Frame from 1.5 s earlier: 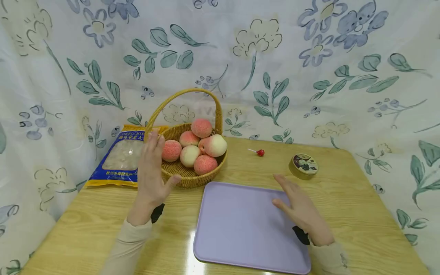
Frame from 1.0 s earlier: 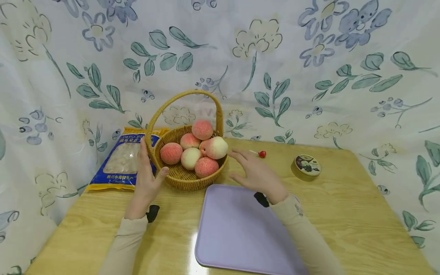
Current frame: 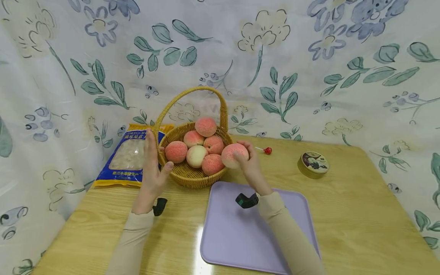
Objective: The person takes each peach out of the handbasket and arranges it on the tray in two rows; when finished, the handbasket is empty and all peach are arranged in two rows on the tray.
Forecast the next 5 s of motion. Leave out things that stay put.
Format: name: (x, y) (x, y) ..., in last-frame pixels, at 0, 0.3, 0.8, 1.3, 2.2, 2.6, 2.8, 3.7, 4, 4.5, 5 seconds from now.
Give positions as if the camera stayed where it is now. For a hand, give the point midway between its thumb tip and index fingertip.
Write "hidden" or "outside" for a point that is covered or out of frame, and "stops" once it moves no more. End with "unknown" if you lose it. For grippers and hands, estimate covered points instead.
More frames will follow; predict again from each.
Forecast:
pink and cream peach: (234, 156) (244, 176) (227, 191) (219, 192) stops
pink and cream peach: (206, 127) (206, 127) (206, 127) (206, 127) (206, 127) (206, 127) (206, 127) (203, 123) (211, 127) (251, 156) (247, 192)
right hand: (231, 147) (240, 166) (223, 179) (218, 182) (231, 165) (219, 131) (203, 117) (196, 120) (204, 123) (243, 155) (239, 189)

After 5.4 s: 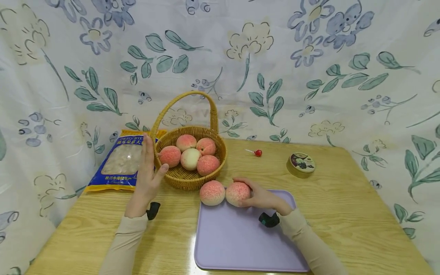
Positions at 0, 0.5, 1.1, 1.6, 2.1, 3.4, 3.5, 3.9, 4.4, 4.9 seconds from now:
pink and cream peach: (208, 165) (208, 165) (208, 165) (205, 165) (209, 152) (263, 192) stops
right hand: (232, 190) (237, 157) (199, 152) (194, 169) (201, 150) (260, 188) (261, 185) (244, 159) (203, 137) (176, 156)

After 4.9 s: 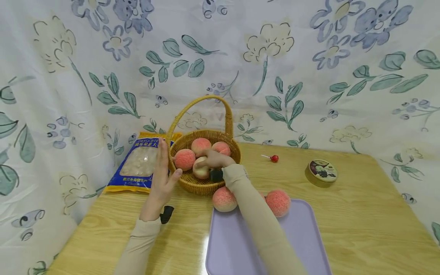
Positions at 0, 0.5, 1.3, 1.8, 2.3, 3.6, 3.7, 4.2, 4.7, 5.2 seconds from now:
pink and cream peach: (201, 168) (206, 168) (252, 156) (310, 194) (308, 206) (300, 214) stops
pink and cream peach: (221, 149) (221, 149) (221, 149) (221, 149) (221, 149) (221, 149) (221, 149) (221, 149) (215, 156) (219, 152)
right hand: (191, 160) (195, 163) (247, 145) (304, 179) (302, 198) (258, 140) (244, 136) (216, 134) (207, 149) (210, 144)

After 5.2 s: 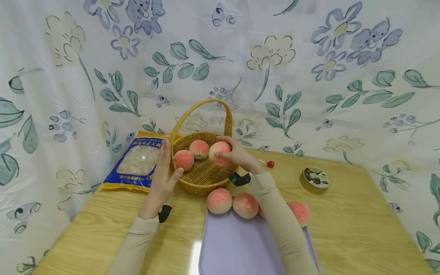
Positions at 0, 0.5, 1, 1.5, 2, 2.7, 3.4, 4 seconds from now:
pink and cream peach: (220, 154) (220, 200) (215, 227) (214, 228) (216, 237) stops
pink and cream peach: (184, 160) (184, 160) (184, 160) (184, 160) (184, 160) (184, 160) (187, 162) (231, 168)
right hand: (211, 146) (210, 196) (202, 226) (202, 226) (213, 198) (186, 145) (174, 159) (218, 164)

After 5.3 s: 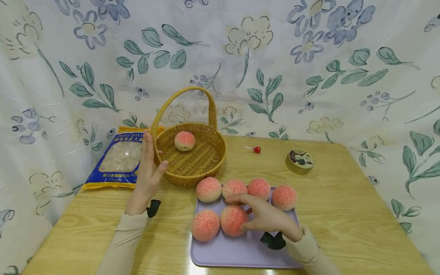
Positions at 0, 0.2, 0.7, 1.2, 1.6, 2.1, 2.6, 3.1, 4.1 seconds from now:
pink and cream peach: (184, 141) (184, 141) (184, 141) (184, 141) (182, 142) (178, 148) (196, 138) (253, 182) (262, 220)
right hand: (229, 214) (228, 208) (215, 154) (188, 121) (180, 129) (171, 144) (189, 134) (247, 177) (252, 219)

